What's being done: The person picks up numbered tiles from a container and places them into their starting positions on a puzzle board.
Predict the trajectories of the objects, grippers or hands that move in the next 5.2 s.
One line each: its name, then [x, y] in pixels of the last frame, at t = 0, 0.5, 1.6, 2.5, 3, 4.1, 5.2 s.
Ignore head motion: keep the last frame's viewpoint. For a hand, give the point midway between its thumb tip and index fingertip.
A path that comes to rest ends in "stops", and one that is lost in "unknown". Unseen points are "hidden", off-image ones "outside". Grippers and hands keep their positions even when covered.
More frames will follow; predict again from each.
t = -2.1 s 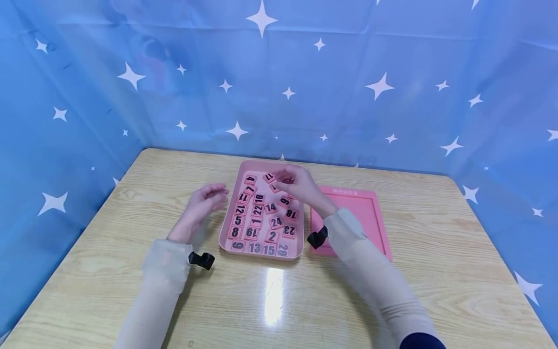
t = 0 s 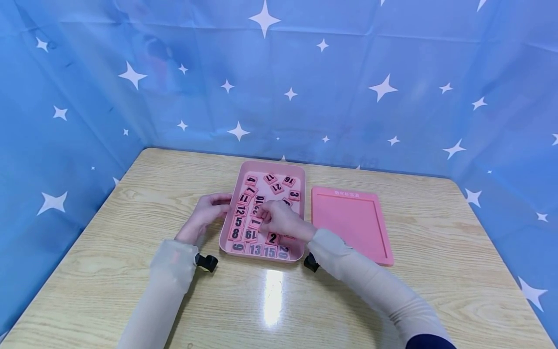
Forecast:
pink number 1 tile: [255, 222] [254, 221] [253, 220] [297, 197] [326, 198] [331, 207] [324, 199]
right hand: [265, 225] [264, 224] [264, 222] [308, 203] [336, 204] [339, 215] [338, 206]

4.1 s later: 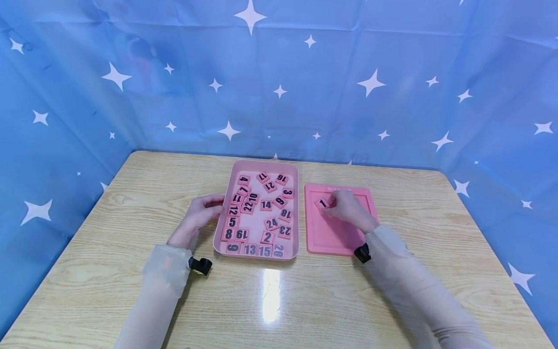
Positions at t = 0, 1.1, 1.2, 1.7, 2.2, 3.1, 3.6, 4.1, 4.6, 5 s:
pink number 1 tile: [323, 204] [317, 196] stops
right hand: [332, 211] [330, 202] [330, 203] [327, 191] [304, 179] [280, 195] [271, 222] [274, 237] stops

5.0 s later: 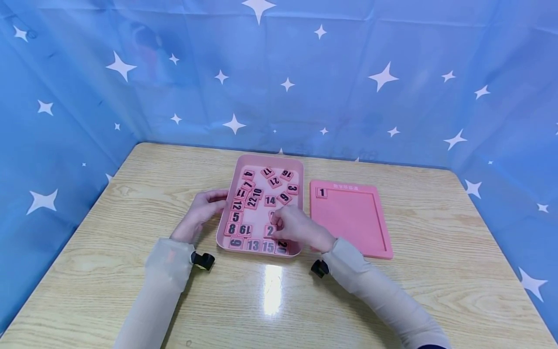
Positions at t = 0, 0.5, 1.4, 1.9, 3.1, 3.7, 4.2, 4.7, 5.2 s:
pink number 2 tile: [270, 231] [271, 231] [318, 202] [337, 198] [333, 194] stops
right hand: [279, 234] [279, 235] [327, 205] [348, 200] [344, 196] [321, 183] [292, 184] stops

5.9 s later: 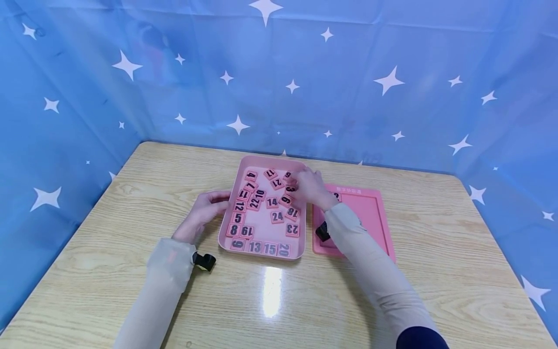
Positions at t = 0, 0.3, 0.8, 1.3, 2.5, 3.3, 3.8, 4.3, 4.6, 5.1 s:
pink number 3 tile: [291, 189] [291, 189] [291, 188] [302, 185] [350, 212] [351, 211] [348, 201] stops
right hand: [295, 189] [298, 192] [298, 192] [306, 189] [360, 215] [362, 216] [358, 204] [358, 200] [358, 199] [333, 178]

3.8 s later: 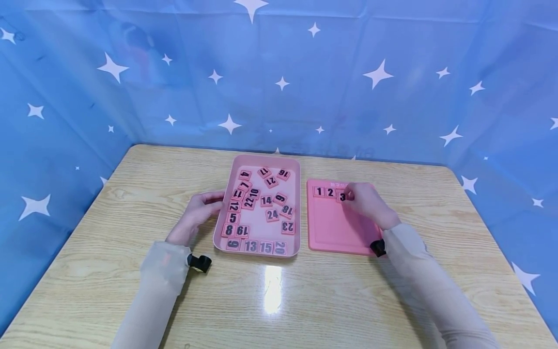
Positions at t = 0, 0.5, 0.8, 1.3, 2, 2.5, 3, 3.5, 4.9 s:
pink number 4 tile: [245, 174] [245, 174] [245, 174] [245, 174] [245, 174] [244, 174] [244, 174] [247, 172] [351, 209]
right hand: [351, 199] [351, 195] [352, 195] [326, 174] [255, 165] [251, 172] [250, 176] [254, 176] [360, 211]

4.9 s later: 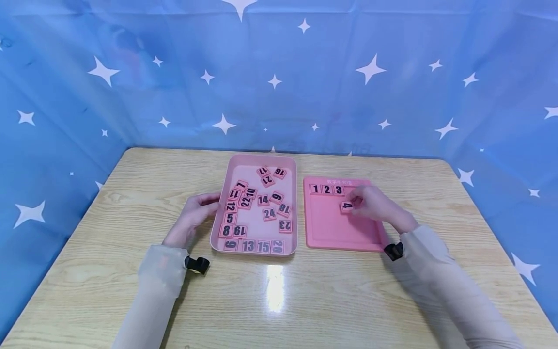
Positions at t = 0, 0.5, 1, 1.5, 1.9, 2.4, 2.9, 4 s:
pink number 4 tile: [347, 206] [349, 208] [349, 205] [351, 194] [349, 191] stops
right hand: [356, 207] [358, 211] [360, 211] [362, 197] [361, 193] [361, 192] [326, 170] [237, 214]

